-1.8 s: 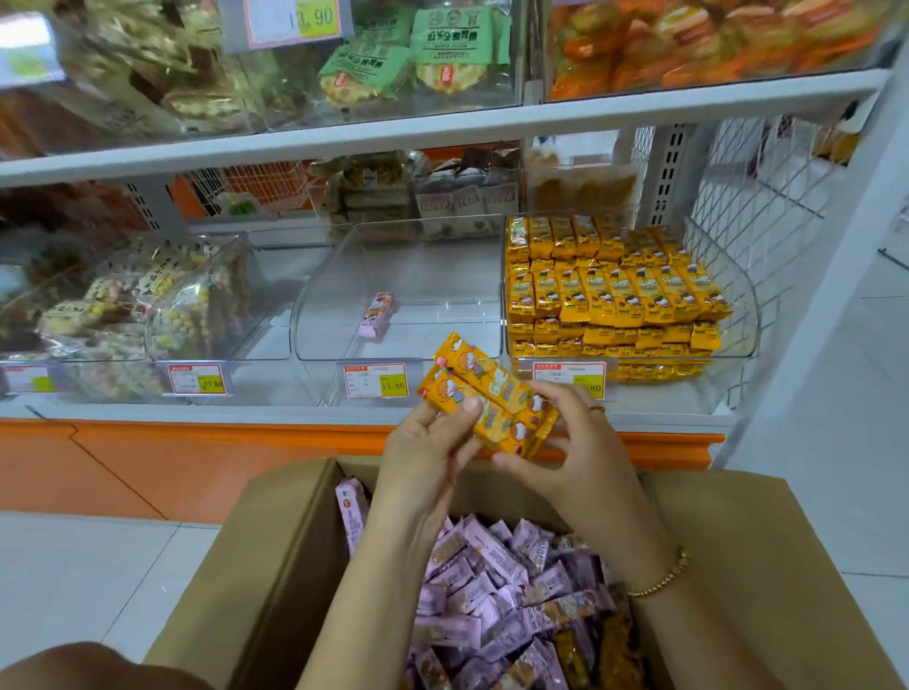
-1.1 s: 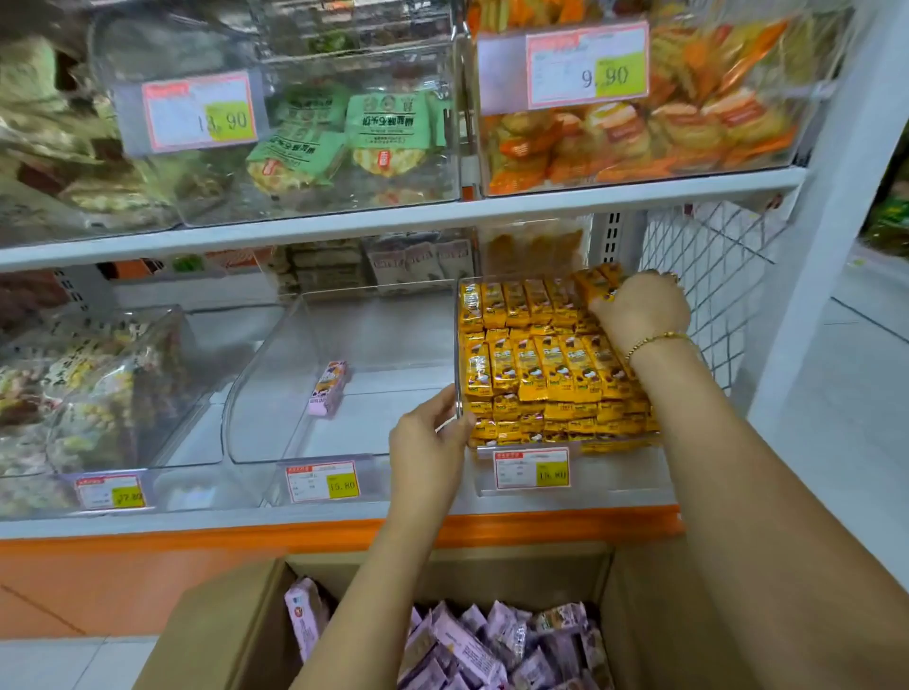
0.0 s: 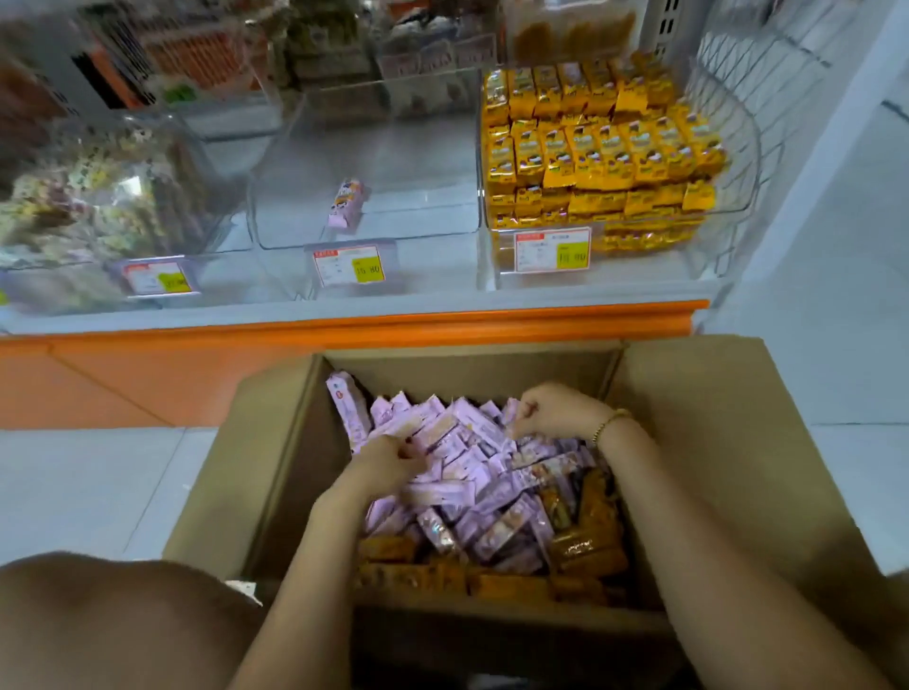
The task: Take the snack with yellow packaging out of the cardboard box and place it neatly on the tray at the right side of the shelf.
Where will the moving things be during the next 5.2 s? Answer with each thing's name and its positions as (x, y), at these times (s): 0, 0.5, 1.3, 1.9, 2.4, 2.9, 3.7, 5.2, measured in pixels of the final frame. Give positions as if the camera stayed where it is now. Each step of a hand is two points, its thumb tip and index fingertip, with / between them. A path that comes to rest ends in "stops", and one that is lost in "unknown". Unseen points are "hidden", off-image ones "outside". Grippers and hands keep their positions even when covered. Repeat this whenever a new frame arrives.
yellow snack packet: hidden (400, 585) (456, 452) (454, 356) (432, 321) (455, 271) (495, 223) hidden
yellow snack packet: hidden (511, 593) (516, 399) (485, 324) (457, 290) (542, 235) (534, 208) hidden
left hand: (420, 464)/(406, 470) (408, 572)/(397, 584) (444, 459)/(446, 452) (464, 365)/(482, 356) (463, 330)/(468, 316) (473, 287)/(493, 273) (520, 242)/(545, 237) (394, 497)/(384, 507)
right hand: (505, 432)/(522, 433) (503, 577)/(507, 566) (490, 388)/(502, 402) (481, 340)/(467, 306) (487, 317)/(469, 279) (556, 258)/(571, 213) (499, 285)/(549, 189) (472, 475)/(472, 462)

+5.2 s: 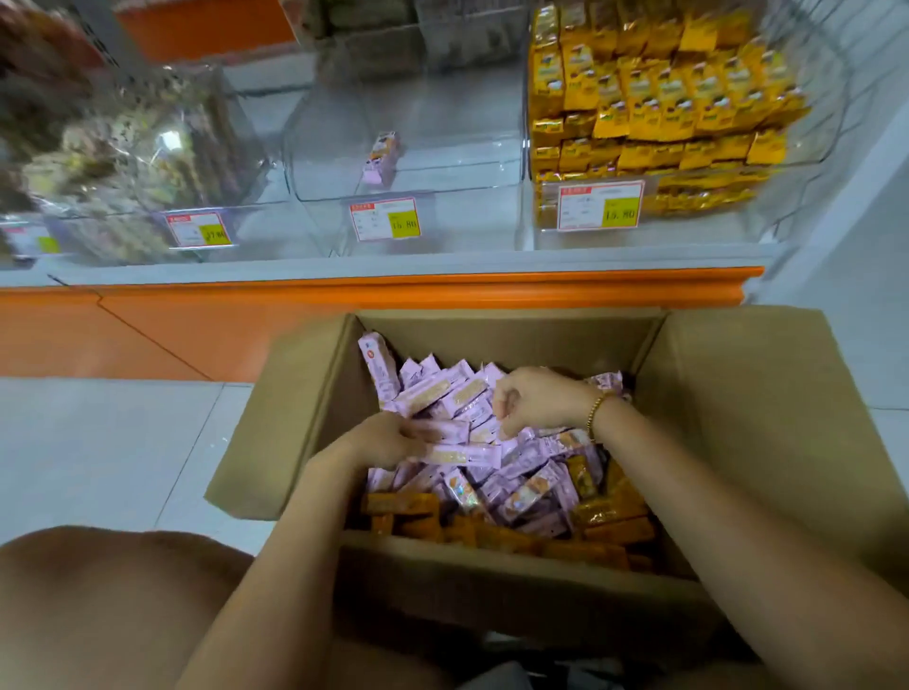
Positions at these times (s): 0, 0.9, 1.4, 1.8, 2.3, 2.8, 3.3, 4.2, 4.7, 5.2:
yellow snack packet: (402, 504) (400, 514) (432, 456) (467, 383) (499, 329) (470, 271) (467, 251) (494, 218) (639, 77) (609, 79)
yellow snack packet: hidden (508, 541) (513, 424) (533, 339) (522, 302) (488, 250) (496, 232) (529, 209) (676, 66) (640, 70)
left hand: (421, 453)/(411, 462) (411, 503)/(400, 507) (455, 456)/(436, 459) (495, 381)/(495, 394) (499, 310)/(514, 308) (452, 241)/(479, 243) (450, 227)/(475, 231) (530, 260)/(514, 228) (563, 159)/(533, 98) (555, 170)/(532, 124)
right hand: (500, 435)/(500, 422) (493, 525)/(493, 516) (512, 422)/(517, 414) (518, 317)/(536, 330) (523, 284)/(523, 284) (491, 311)/(499, 201) (491, 298)/(503, 212) (537, 223)/(542, 201) (635, 94)/(679, 93) (598, 85)/(636, 53)

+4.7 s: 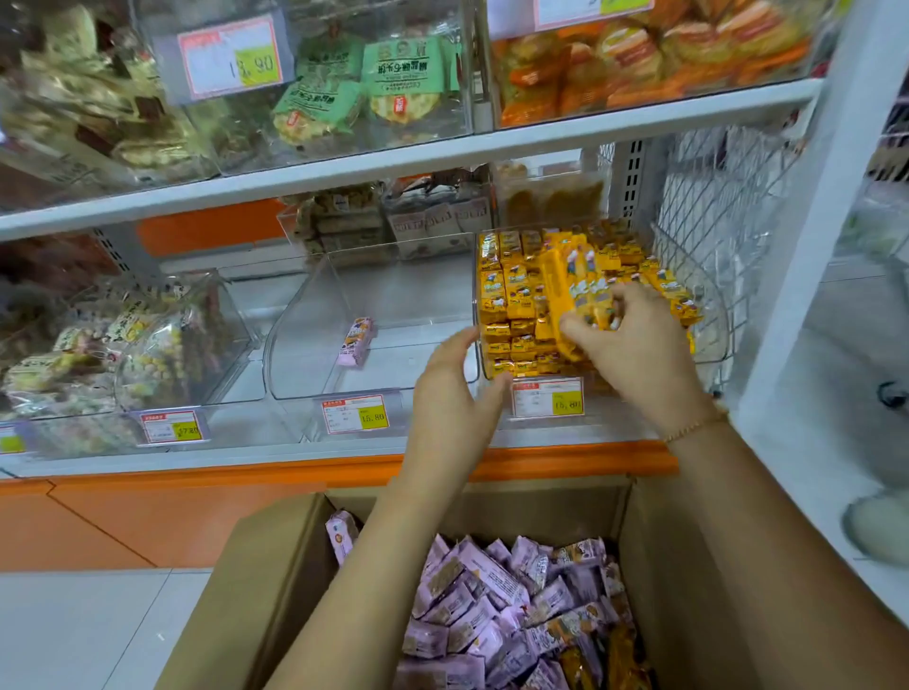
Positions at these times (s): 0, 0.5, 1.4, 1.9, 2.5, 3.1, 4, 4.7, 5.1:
yellow snack packet: (564, 294) (544, 285) (521, 284) hidden hidden hidden hidden hidden hidden
yellow snack packet: (592, 285) (568, 277) (546, 281) hidden hidden hidden hidden hidden hidden
yellow snack packet: hidden hidden hidden outside outside (519, 620) (520, 392) (597, 273) (636, 291)
yellow snack packet: hidden hidden hidden outside outside (543, 573) (555, 379) (682, 253) (678, 250)
left hand: (509, 366)/(480, 317) (506, 367)/(482, 328) (377, 671)/(378, 674) outside/(479, 686) outside (516, 643)/(530, 638) (519, 411)/(535, 395) (556, 278)/(571, 281) (629, 256)/(621, 269)
right hand: (561, 315)/(597, 309) (533, 297)/(561, 269) (526, 610)/(519, 604) (604, 672)/(606, 648) outside (560, 601)/(545, 570) (562, 390)/(559, 369) (701, 274)/(702, 250) (701, 266)/(699, 249)

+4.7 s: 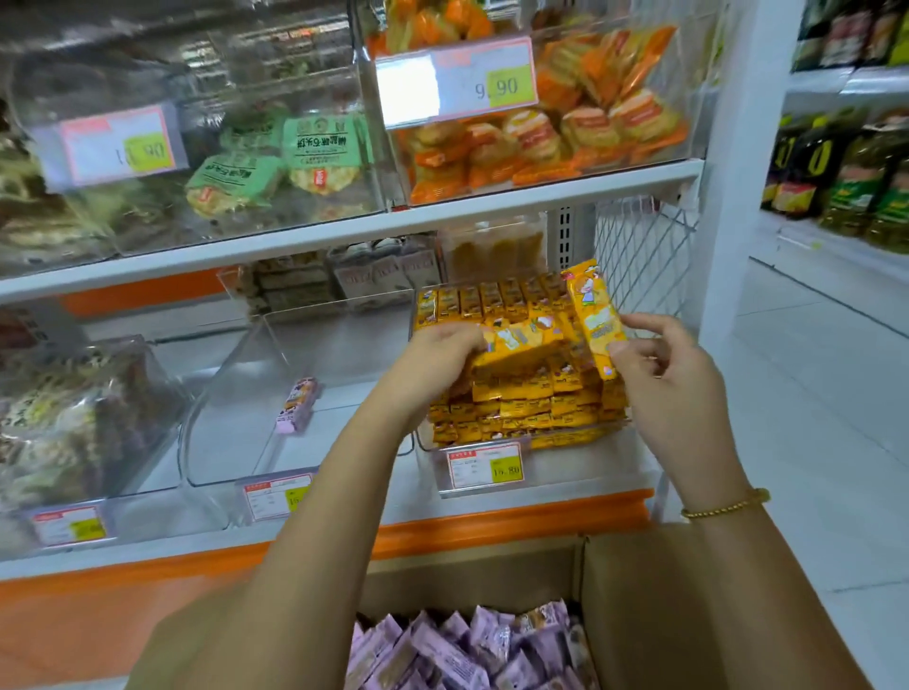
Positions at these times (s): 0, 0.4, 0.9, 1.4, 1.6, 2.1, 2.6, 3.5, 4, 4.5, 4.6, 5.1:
yellow snack packet: (520, 340) (564, 352) (551, 365) (530, 350) (530, 340) (530, 349) hidden hidden hidden hidden hidden hidden
yellow snack packet: (596, 320) (598, 312) (574, 343) (552, 337) (556, 333) (556, 344) hidden hidden hidden hidden hidden hidden
yellow snack packet: hidden hidden hidden hidden hidden hidden hidden outside outside (384, 559) (380, 541) (439, 449)
yellow snack packet: hidden hidden hidden hidden hidden hidden hidden outside (448, 679) (443, 533) (439, 521) (495, 423)
left hand: (483, 343)/(497, 347) (556, 317)/(550, 328) (568, 349)/(549, 339) (546, 368)/(528, 326) (545, 366)/(523, 318) (421, 595)/(395, 624) outside outside unknown
right hand: (618, 338)/(618, 313) (623, 326)/(620, 308) (577, 344)/(580, 330) (559, 337)/(554, 314) (564, 351)/(558, 322) (510, 571)/(471, 566) outside outside (438, 676)/(444, 656) (445, 547)/(425, 484) (447, 526)/(423, 471) (494, 445)/(488, 386)

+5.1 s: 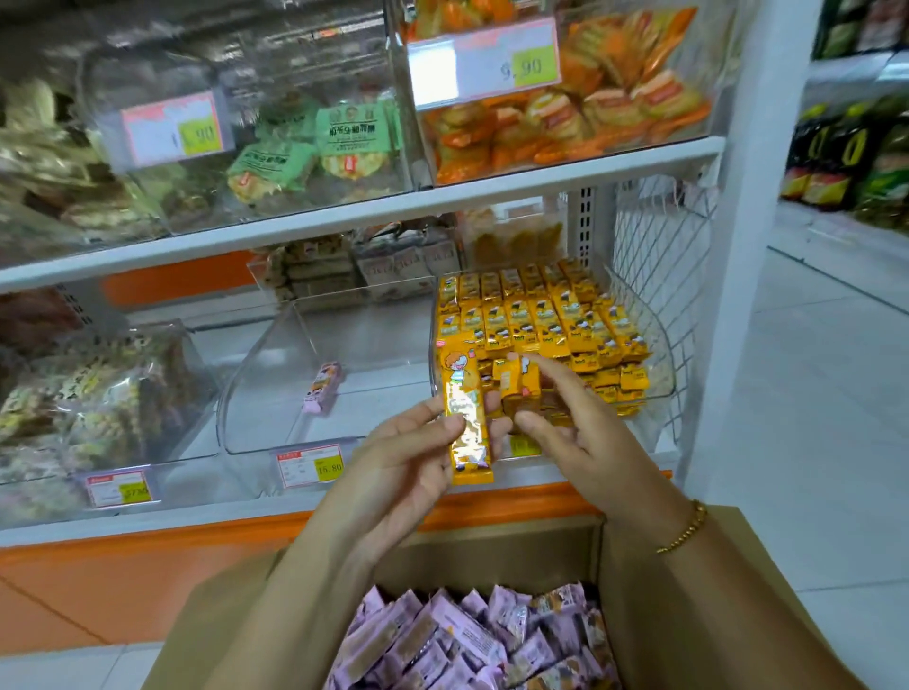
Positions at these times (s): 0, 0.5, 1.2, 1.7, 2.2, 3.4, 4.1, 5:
yellow snack packet: (464, 410) (533, 297) (534, 298) (537, 299) (534, 299) (552, 306) hidden hidden
yellow snack packet: (518, 381) (610, 273) (589, 251) (593, 251) (596, 256) (607, 265) hidden hidden
left hand: (479, 427)/(490, 400) (539, 294)/(521, 290) (560, 304)/(541, 275) (557, 314)/(547, 272) (542, 317)/(541, 266) (604, 345)/(591, 333) outside outside
right hand: (516, 411)/(511, 354) (610, 294)/(629, 271) (608, 281)/(601, 276) (606, 284)/(596, 268) (622, 283)/(599, 262) (673, 343)/(671, 349) outside/(572, 674) outside

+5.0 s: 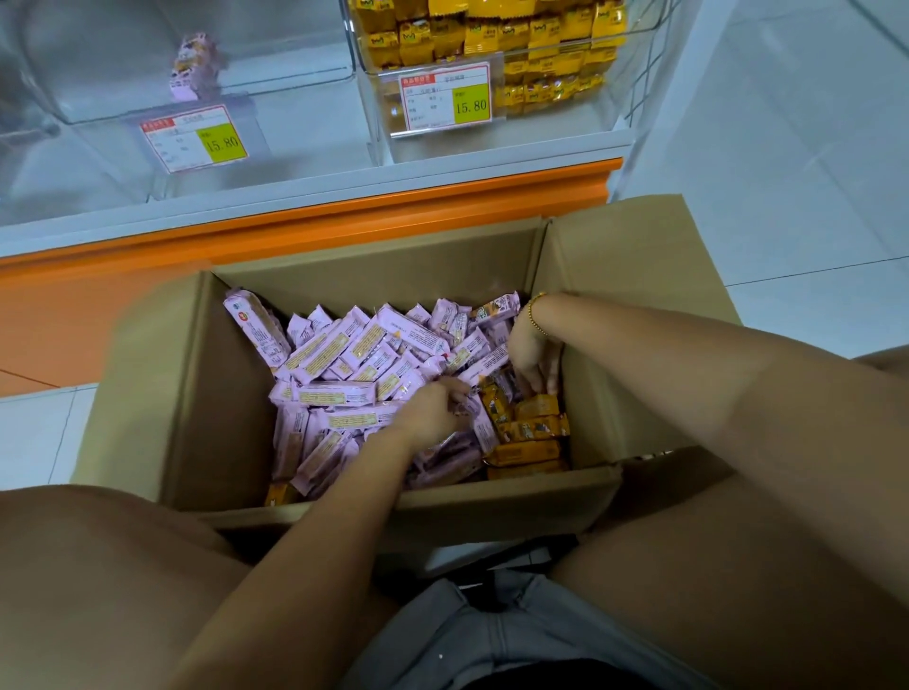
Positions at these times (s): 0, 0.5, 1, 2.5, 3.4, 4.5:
yellow snack packet: hidden (547, 428) (524, 364) outside outside outside
yellow snack packet: hidden (548, 408) (539, 374) outside outside outside
left hand: (468, 422)/(464, 389) (542, 444)/(535, 395) (537, 401)/(522, 377) (449, 52)/(445, 11) outside outside
right hand: (544, 387)/(546, 382) (534, 337)/(541, 347) (536, 275)/(528, 263) (482, 33)/(459, 4) outside outside

